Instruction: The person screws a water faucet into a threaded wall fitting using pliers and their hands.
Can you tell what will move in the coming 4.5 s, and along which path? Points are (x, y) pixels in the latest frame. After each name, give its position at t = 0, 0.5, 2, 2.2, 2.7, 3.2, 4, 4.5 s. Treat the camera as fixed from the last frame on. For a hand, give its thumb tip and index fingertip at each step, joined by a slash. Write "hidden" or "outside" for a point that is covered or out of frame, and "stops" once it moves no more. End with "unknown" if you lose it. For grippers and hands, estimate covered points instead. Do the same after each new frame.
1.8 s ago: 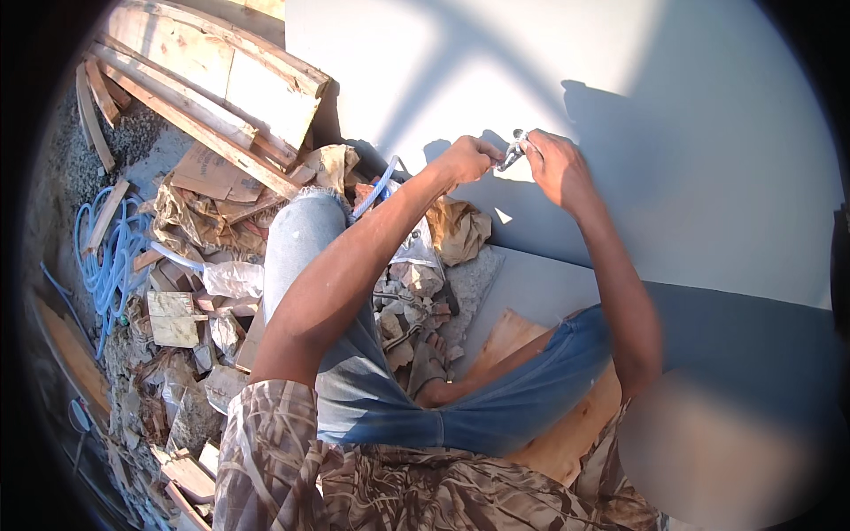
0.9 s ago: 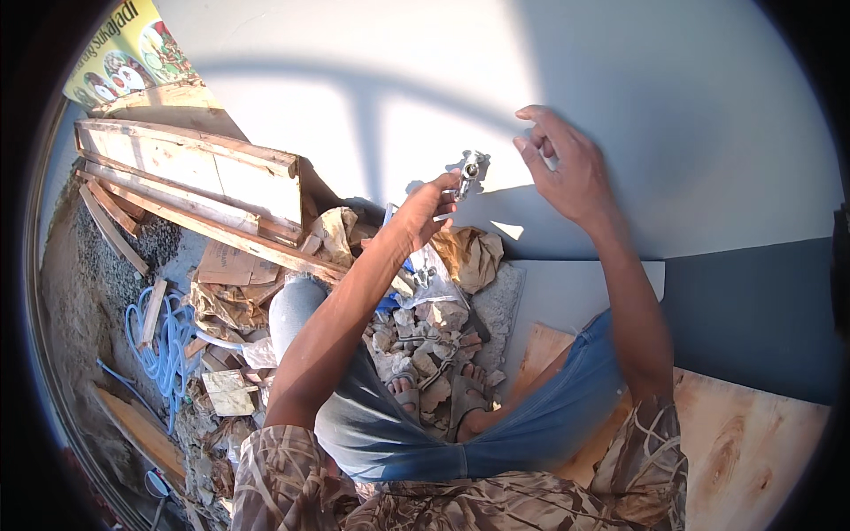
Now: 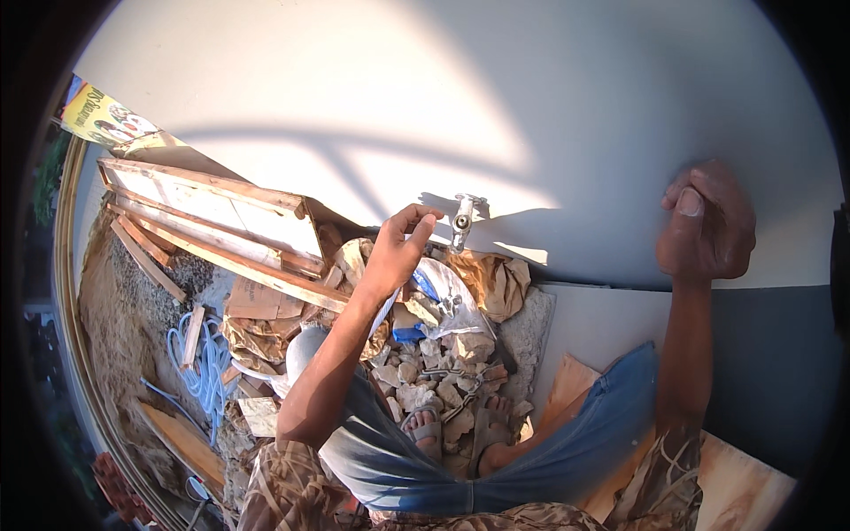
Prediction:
long-nose pliers with black and grey handles: hidden hidden hidden hidden (479, 336) (462, 305) (456, 281) (461, 280)
left hand: (433, 216)/(438, 218) (438, 229)/(438, 214) (372, 218)/(358, 179) (395, 219)/(393, 198) (480, 309)/(475, 288) (456, 273)/(464, 276) (456, 242)/(460, 245) (459, 245)/(462, 244)
right hand: (690, 190)/(702, 164) (683, 232)/(691, 195) (454, 384)/(476, 390) (470, 368)/(488, 368) (493, 348)/(500, 359) (477, 319)/(457, 326) (470, 281)/(445, 286) (474, 282)/(448, 291)

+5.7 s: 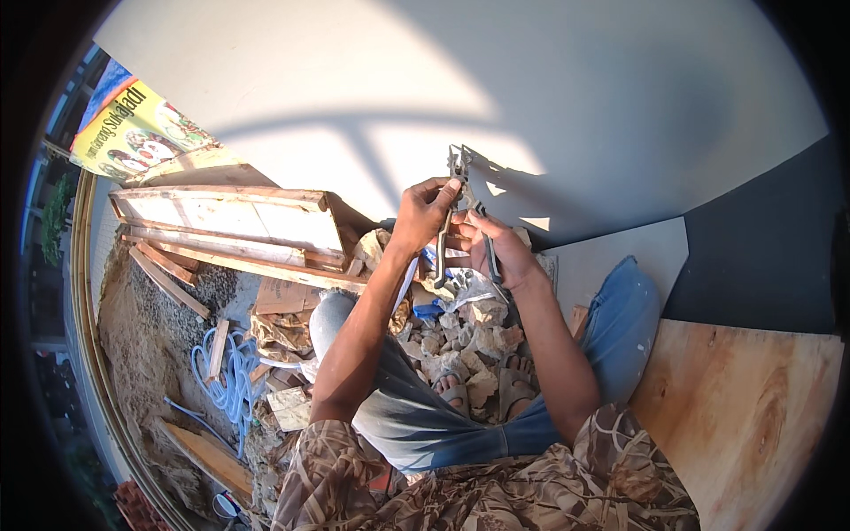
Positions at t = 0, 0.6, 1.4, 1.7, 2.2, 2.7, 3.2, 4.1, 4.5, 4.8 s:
long-nose pliers with black and grey handles: (464, 212) (460, 215) (466, 209) (476, 207) (486, 207) (485, 207) (465, 210) (469, 213) stops
left hand: (457, 183)/(458, 189) (444, 184)/(452, 191) (458, 179)/(461, 166) (458, 176)/(460, 167) (461, 175)/(461, 169) (461, 173)/(461, 169) (459, 174)/(462, 165) stops
right hand: (472, 211)/(454, 219) (465, 213)/(446, 217) (473, 203)/(455, 223) (483, 198)/(469, 225) (490, 200)/(477, 218) (491, 197)/(482, 220) (473, 202)/(454, 220) (477, 199)/(475, 225) (484, 195)/(480, 221) (485, 195)/(478, 223)

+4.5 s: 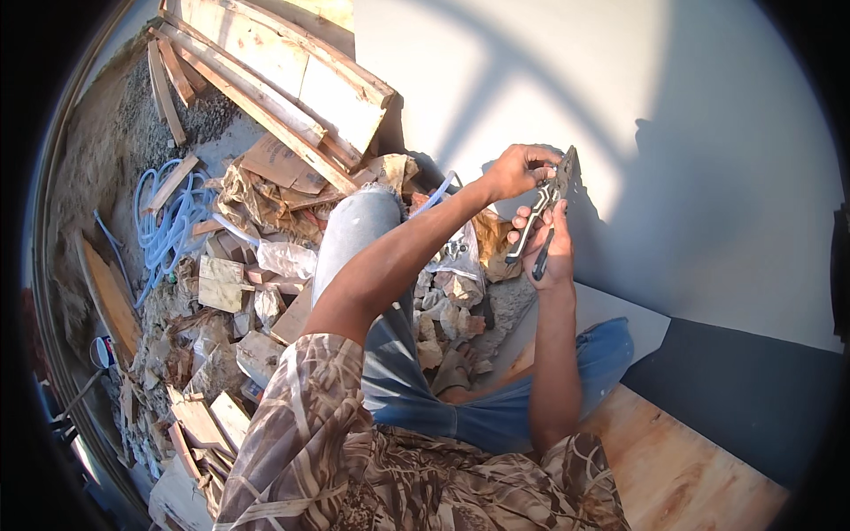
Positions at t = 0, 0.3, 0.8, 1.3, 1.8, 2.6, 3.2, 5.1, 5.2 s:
long-nose pliers with black and grey handles: (550, 207) (551, 208) (551, 208) (582, 217) (604, 248) (546, 203) (540, 202) (604, 273) (627, 301)
left hand: (555, 174)/(560, 162) (553, 173)/(561, 163) (554, 175)/(562, 164) (542, 171)/(566, 155) (519, 168)/(522, 167) (535, 170)/(551, 161) (541, 168)/(553, 162) (558, 174)/(563, 164) (555, 172)/(564, 164)
right hand: (566, 203)/(549, 220) (567, 203)/(548, 221) (566, 205)/(548, 221) (597, 222)/(574, 234) (610, 257)/(588, 253) (553, 208)/(533, 209) (552, 200)/(523, 201) (622, 298)/(596, 297) (637, 315)/(610, 305)

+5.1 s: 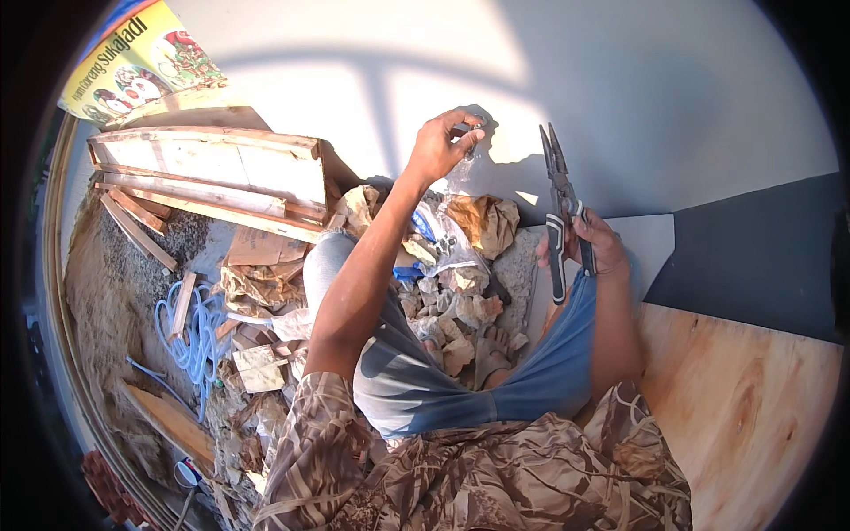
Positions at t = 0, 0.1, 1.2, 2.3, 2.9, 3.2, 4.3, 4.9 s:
long-nose pliers with black and grey handles: (564, 208) (602, 224) (500, 330) (571, 208) (478, 271) (426, 305) (428, 310) (428, 316)
left hand: (480, 138)/(481, 127) (476, 139)/(481, 126) (456, 138)/(470, 131) (488, 137)/(471, 127) (485, 132)/(474, 121) stops
right hand: (593, 224)/(570, 235) (619, 233)/(588, 236) (528, 331)/(532, 325) (574, 223)/(572, 217) (417, 331)/(418, 327) (443, 319)/(446, 310) (435, 325)/(440, 311) (436, 333)/(440, 318)

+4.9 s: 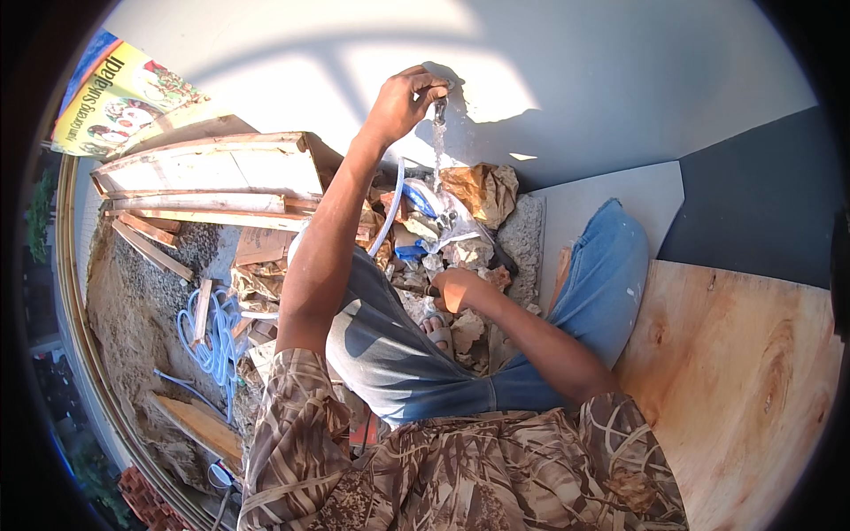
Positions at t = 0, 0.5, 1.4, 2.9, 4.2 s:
chrome water faucet: (440, 104) (434, 103) (433, 103) (434, 104) (473, 89)
left hand: (449, 91)/(448, 83) (424, 89)/(443, 81) (432, 89)/(444, 81) (441, 91)/(447, 81) (444, 100)/(456, 84)
right hand: (438, 307)/(442, 292) (437, 305)/(440, 295) (436, 305)/(438, 294) (440, 307)/(441, 303) (461, 305)/(466, 295)

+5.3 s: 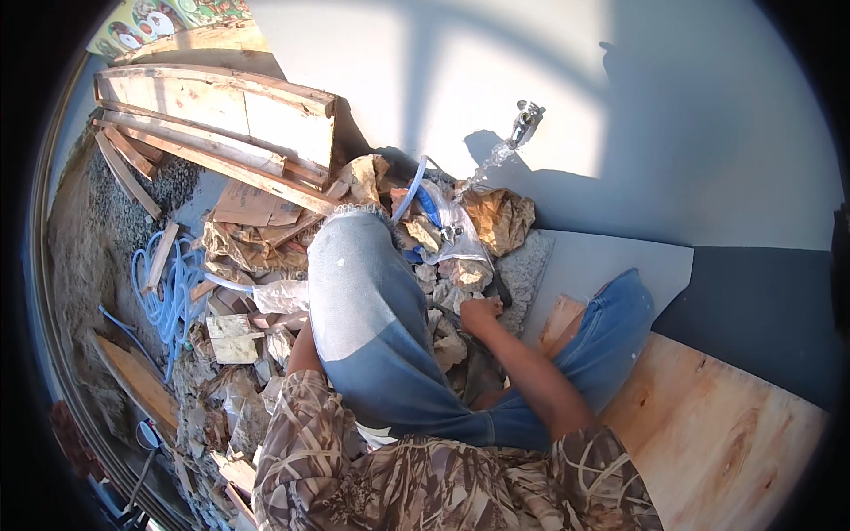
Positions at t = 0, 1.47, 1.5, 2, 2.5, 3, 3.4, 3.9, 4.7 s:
chrome water faucet: (525, 123) (462, 114) (462, 114) (462, 113) (463, 110) (464, 109) (465, 109) (466, 109) (494, 111)
left hand: (384, 274)/(378, 270) (519, 111)/(523, 102) (519, 111)/(522, 102) (518, 109)/(520, 101) (519, 110)/(516, 103) (522, 109)/(517, 103) (523, 109)/(517, 104) (522, 109)/(517, 102) (532, 110)/(535, 102)
right hand: (468, 320)/(469, 316) (423, 350)/(415, 332) (423, 350)/(415, 333) (422, 350)/(416, 333) (421, 350)/(414, 333) (423, 350)/(417, 336) (421, 349)/(414, 333) (421, 349)/(413, 332) (461, 323)/(465, 304)

